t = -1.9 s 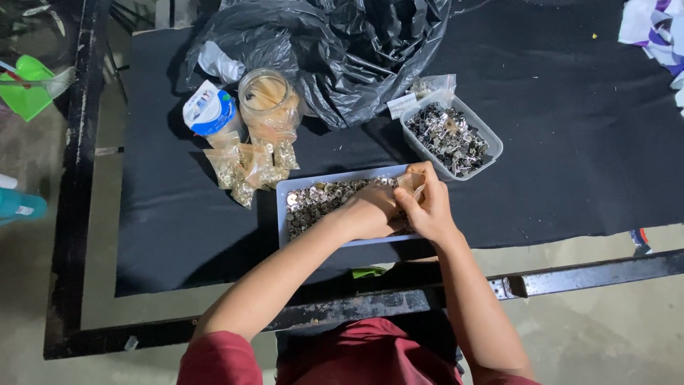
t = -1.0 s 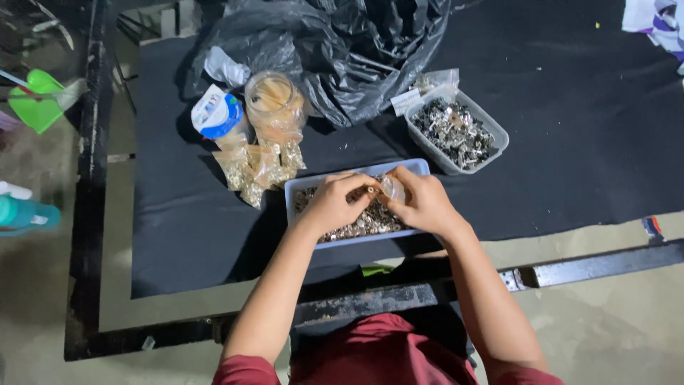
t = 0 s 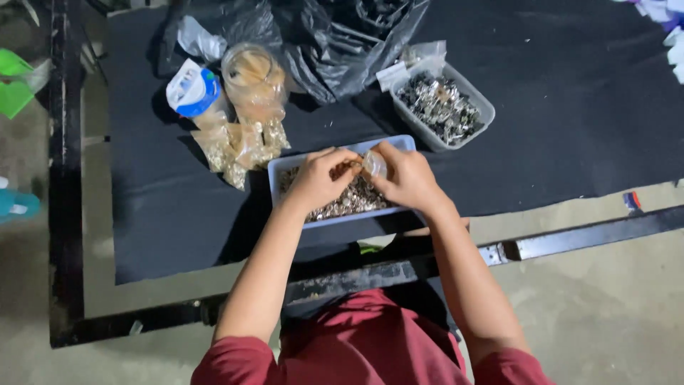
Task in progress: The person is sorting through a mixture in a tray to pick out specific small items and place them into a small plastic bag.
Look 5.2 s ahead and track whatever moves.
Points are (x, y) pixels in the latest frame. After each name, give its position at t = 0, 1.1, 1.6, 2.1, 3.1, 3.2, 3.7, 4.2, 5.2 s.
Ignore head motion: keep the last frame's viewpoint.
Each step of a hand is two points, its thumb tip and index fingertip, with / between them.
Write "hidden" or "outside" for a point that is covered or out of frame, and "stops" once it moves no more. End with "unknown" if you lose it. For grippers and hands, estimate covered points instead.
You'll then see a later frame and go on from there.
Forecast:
small clear plastic bag: (374, 165) (370, 173) (368, 148) (375, 152) (397, 151) (396, 154) (398, 152) (353, 177) (370, 170)
left hand: (357, 169)/(360, 163) (359, 170)/(363, 166) (352, 173)/(359, 163) (358, 182)/(364, 173) (407, 201)/(389, 201) (400, 203)/(389, 193) (400, 195)/(382, 199) (343, 185)/(342, 179) (340, 202)/(345, 189)
right hand: (369, 180)/(370, 162) (364, 189)/(368, 158) (368, 163)/(364, 140) (378, 164)/(369, 148) (396, 153)/(390, 141) (394, 157)/(388, 145) (394, 155)/(388, 145) (357, 189)/(349, 175) (364, 180)/(360, 168)

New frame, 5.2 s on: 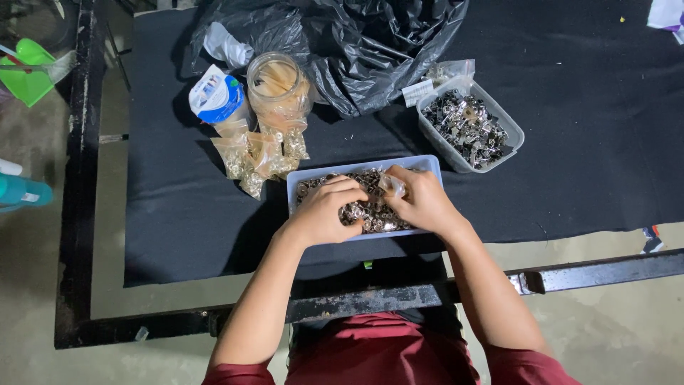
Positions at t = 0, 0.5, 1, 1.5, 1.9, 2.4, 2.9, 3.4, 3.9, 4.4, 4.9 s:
small clear plastic bag: (392, 186) (388, 191) (393, 193) (380, 209) (385, 207) (387, 208) (393, 205) (397, 202) (395, 201) (389, 211) (388, 209)
left hand: (361, 218)/(367, 205) (366, 205)/(366, 200) (365, 205)/(366, 200) (356, 193)/(363, 193) (362, 199)/(365, 196) (370, 216)/(370, 205) (365, 201)/(370, 203) (375, 209)/(369, 201) (368, 204)/(361, 210) (361, 201)/(359, 204) (359, 195)/(370, 193)
right hand: (386, 195)/(382, 183) (381, 202)/(380, 186) (385, 191)/(377, 188) (372, 221)/(365, 202) (375, 211)/(370, 200) (377, 229)/(382, 210) (384, 214)/(376, 201) (390, 211)/(380, 195) (389, 209)/(377, 197) (378, 226)/(379, 211) (378, 220)/(377, 207)

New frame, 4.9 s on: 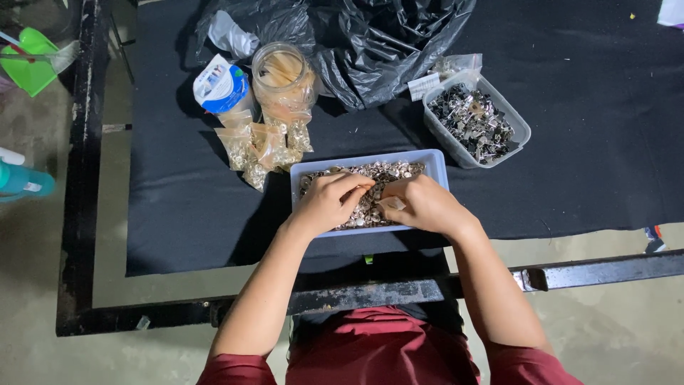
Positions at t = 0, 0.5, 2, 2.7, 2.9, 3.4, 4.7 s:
small clear plastic bag: (391, 203) (390, 207) (402, 196) (399, 195) (398, 193) (398, 193) (387, 182)
right hand: (381, 214)/(381, 201) (379, 222)/(383, 206) (379, 200)/(376, 197) (375, 199)/(374, 194) (374, 198)/(374, 195) (373, 199)/(374, 194) (379, 203)/(375, 171)

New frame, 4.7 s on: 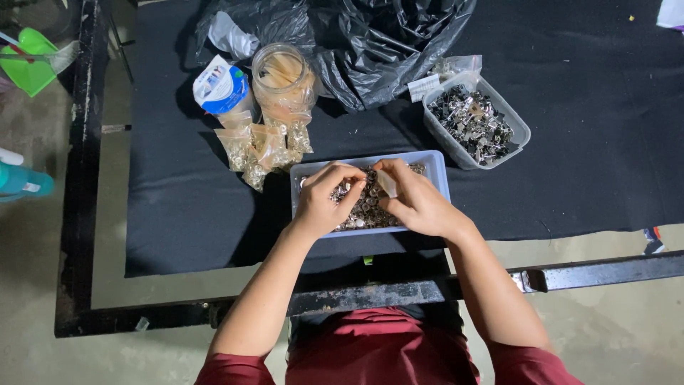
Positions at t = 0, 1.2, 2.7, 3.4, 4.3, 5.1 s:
small clear plastic bag: (387, 183) (378, 184) (348, 173) stops
left hand: (363, 181)/(366, 179) (377, 197)/(370, 190) (353, 182)/(361, 170) (356, 179)/(357, 167) stops
right hand: (379, 204)/(375, 171) (370, 198)/(373, 182) (496, 276)/(534, 261) (395, 194)/(387, 163) (422, 173)/(401, 140) (431, 195)/(408, 187)

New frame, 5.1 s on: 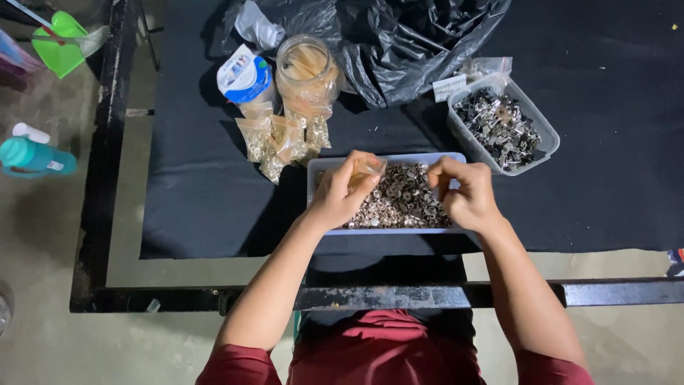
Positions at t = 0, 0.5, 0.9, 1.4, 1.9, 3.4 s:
small clear plastic bag: (367, 171) (362, 164) (364, 163) (363, 162) (365, 168) (369, 188)
left hand: (375, 177)/(376, 165) (374, 171)/(372, 158) (371, 171)/(371, 159) (369, 170)/(372, 160) (376, 171)/(377, 163) (389, 194)/(384, 178)
right hand: (451, 198)/(428, 188) (384, 204)/(380, 183) (392, 200)/(383, 185) (409, 195)/(405, 182) (387, 199)/(386, 181) (392, 188)/(387, 183)

